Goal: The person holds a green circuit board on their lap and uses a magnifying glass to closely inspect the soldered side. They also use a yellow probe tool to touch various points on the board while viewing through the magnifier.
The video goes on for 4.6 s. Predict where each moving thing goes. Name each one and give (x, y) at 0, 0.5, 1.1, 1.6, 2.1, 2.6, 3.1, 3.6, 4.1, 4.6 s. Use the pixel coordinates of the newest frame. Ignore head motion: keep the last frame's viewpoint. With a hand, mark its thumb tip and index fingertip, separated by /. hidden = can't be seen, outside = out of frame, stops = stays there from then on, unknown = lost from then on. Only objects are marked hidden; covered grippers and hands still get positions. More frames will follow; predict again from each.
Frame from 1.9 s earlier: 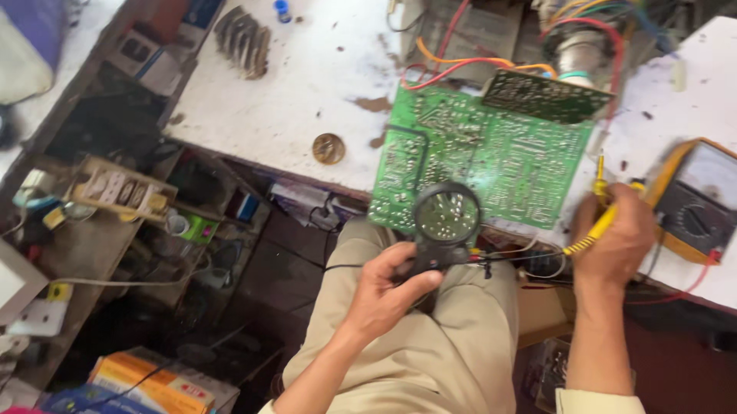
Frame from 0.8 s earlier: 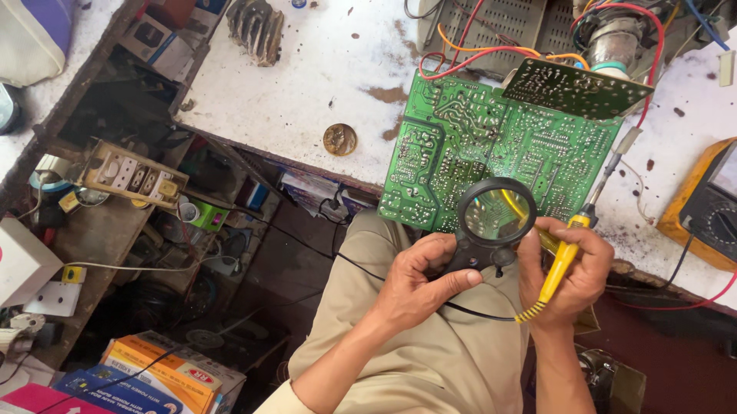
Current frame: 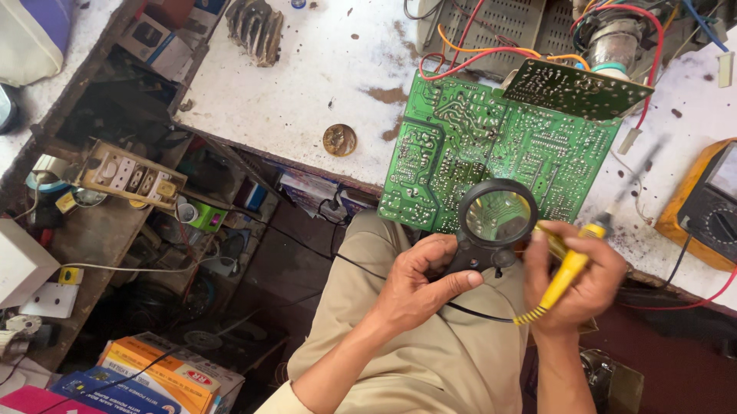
yellow soldering iron: (585, 244) (648, 255) (643, 310) (573, 278) (565, 271) (563, 270) (564, 269) (575, 268) (580, 266) (573, 262)
small yellow tester screwdriver: (554, 244) (630, 224) (622, 222) stops
right hand: (542, 237)/(579, 244) (628, 244)/(646, 237) (649, 310)/(645, 292) (567, 275)/(568, 261) (560, 270)/(560, 255) (559, 268)/(558, 252) (561, 268)/(562, 252) (569, 269)/(571, 254) (574, 260)/(573, 246) (569, 255)/(566, 239)

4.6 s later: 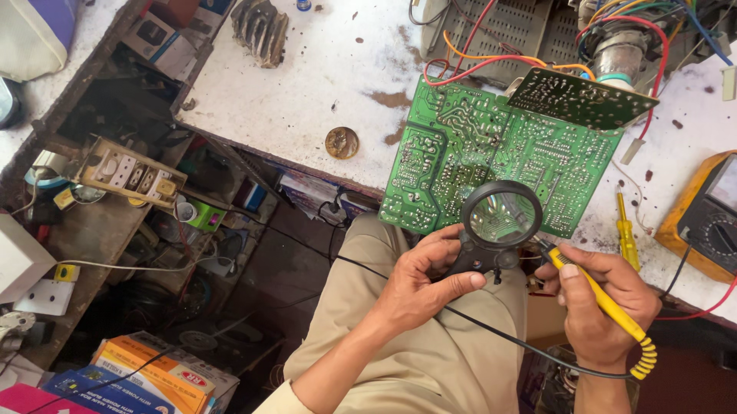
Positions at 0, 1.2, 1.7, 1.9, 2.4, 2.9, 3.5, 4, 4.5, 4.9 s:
black magnifying glass: (495, 230) (495, 230) (495, 229) (496, 229) (498, 229) (499, 232) (496, 243) (493, 248) stops
yellow soldering iron: (573, 271) (582, 275) (570, 271) (570, 271) (586, 287) (649, 273) (647, 240) (617, 283) (560, 274) (548, 267)
small yellow tester screwdriver: (624, 231) (624, 231) (624, 231) (624, 231) (624, 231) (624, 231) (625, 229) (578, 266) (536, 272) (530, 272)
left hand: (477, 281)/(477, 259) (477, 281)/(476, 258) (476, 282)/(473, 258) (477, 280)/(476, 255) (480, 279)/(480, 253) (480, 282)/(478, 259) (477, 290)/(471, 272) (477, 296)/(475, 274) (473, 299)/(470, 276) (471, 298)/(472, 270)
right hand: (570, 264)/(567, 248) (579, 267)/(575, 256) (565, 265)/(564, 250) (568, 267)/(566, 254) (585, 278)/(584, 272) (648, 273)/(645, 250) (617, 247)/(624, 238) (577, 271)/(607, 275) (517, 266)/(550, 266) (509, 261)/(543, 261)

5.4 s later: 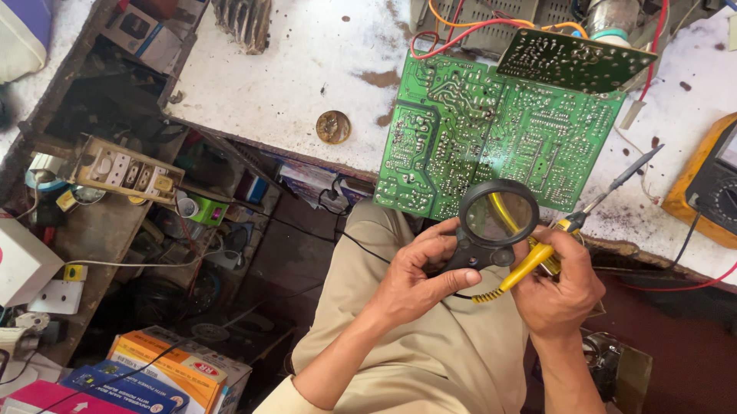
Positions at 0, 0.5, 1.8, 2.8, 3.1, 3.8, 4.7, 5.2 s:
black magnifying glass: (491, 228) (490, 230) (490, 233) (492, 231) (492, 230) (491, 230) (487, 234) (488, 244)
yellow soldering iron: (553, 239) (650, 249) (606, 263) (596, 247) (599, 246) (592, 243) (604, 273) (651, 221)
small yellow tester screwdriver: (534, 245) (611, 229) (611, 203) stops
right hand: (512, 238)/(545, 229) (610, 233)/(639, 237) (600, 259)/(603, 259) (591, 239)/(594, 237) (592, 236)/(598, 235) (586, 235)/(589, 233) (621, 264)/(611, 263) (621, 216)/(625, 213)

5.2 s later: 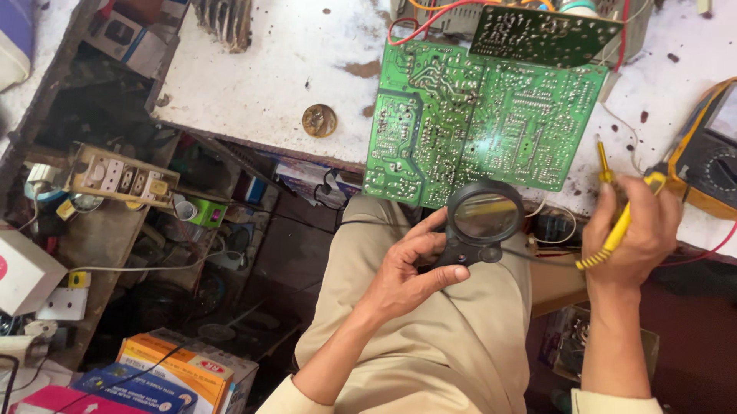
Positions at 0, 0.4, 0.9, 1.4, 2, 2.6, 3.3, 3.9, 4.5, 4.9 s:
yellow soldering iron: (643, 195) (633, 194) (539, 245) (524, 236) (523, 235) (520, 239) (526, 231) (527, 231) (634, 186) (672, 266)
small yellow tester screwdriver: (607, 178) (616, 183) (515, 244) (506, 239) (508, 238) (503, 239) (512, 229) (517, 225) (609, 181) (609, 188)
right hand: (613, 193)/(617, 189) (612, 193)/(619, 186) (502, 241)/(531, 239) (486, 240)/(525, 229) (486, 240)/(526, 230) (483, 238)/(516, 233) (498, 230)/(524, 225) (501, 225)/(528, 225) (601, 185)/(623, 190) (690, 323)/(638, 270)

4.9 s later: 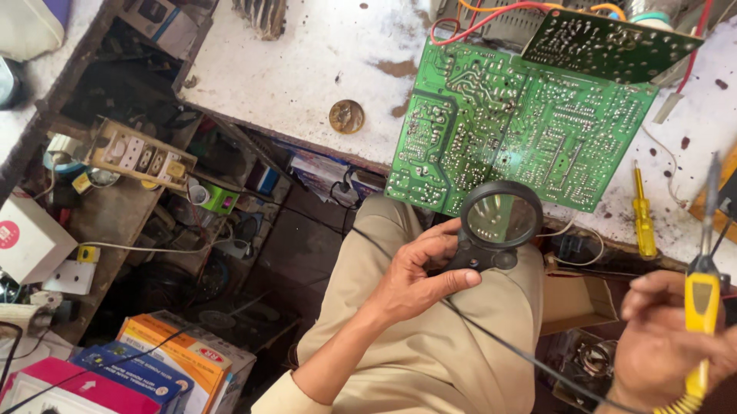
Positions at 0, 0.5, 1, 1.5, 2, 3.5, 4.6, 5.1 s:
yellow soldering iron: (701, 299) (585, 317) (571, 294) (568, 292) (563, 291) (565, 291) (568, 293) (600, 275)
right hand: (718, 360)/(662, 299) (591, 304)/(592, 309) (572, 285)/(571, 284) (564, 287)/(566, 283) (557, 287)/(560, 279) (560, 286)/(561, 279) (563, 288)/(565, 282) (607, 264)/(598, 259)

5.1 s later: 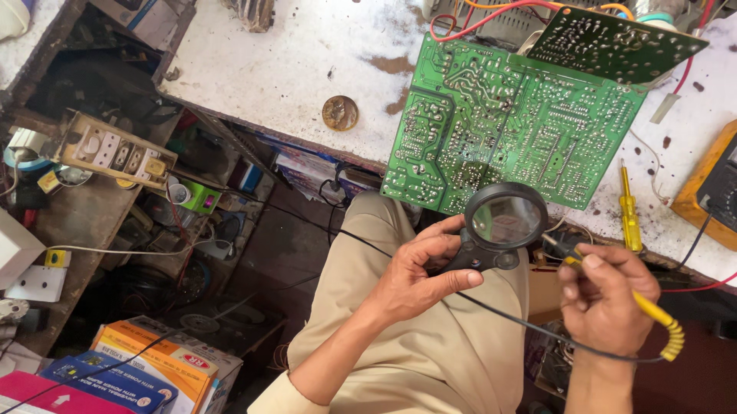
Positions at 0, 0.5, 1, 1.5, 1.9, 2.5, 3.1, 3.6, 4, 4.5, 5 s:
yellow soldering iron: (590, 270) (609, 250) (608, 250) (606, 251) (607, 251) (605, 251) (603, 256) (603, 254) (613, 259) (594, 269) (596, 264)
right hand: (596, 260)/(588, 255) (610, 241)/(600, 238) (609, 241)/(598, 238) (608, 242)/(596, 239) (610, 244)/(600, 241) (608, 244)/(597, 240) (606, 247)/(594, 246) (606, 247)/(595, 244) (614, 252)/(605, 247) (598, 261)/(589, 258) (590, 254)/(585, 252)

